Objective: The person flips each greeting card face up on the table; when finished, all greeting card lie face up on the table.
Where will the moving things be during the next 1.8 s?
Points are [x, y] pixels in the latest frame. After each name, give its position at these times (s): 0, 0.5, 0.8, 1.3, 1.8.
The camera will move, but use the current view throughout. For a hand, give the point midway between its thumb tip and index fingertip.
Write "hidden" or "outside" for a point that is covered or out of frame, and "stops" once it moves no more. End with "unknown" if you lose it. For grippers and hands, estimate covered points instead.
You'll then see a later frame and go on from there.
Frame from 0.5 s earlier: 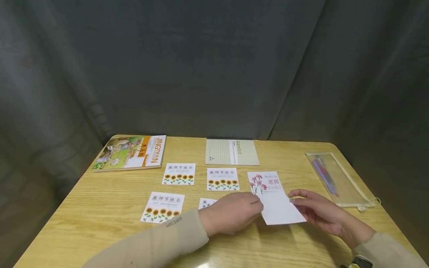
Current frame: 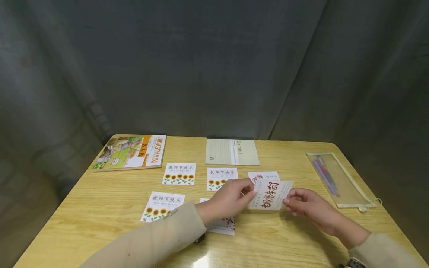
white greeting card with red calligraphy: [271, 194] [272, 180] [272, 181] [267, 194] hidden
right hand: [288, 205] [285, 200] [278, 199] [289, 195] unknown

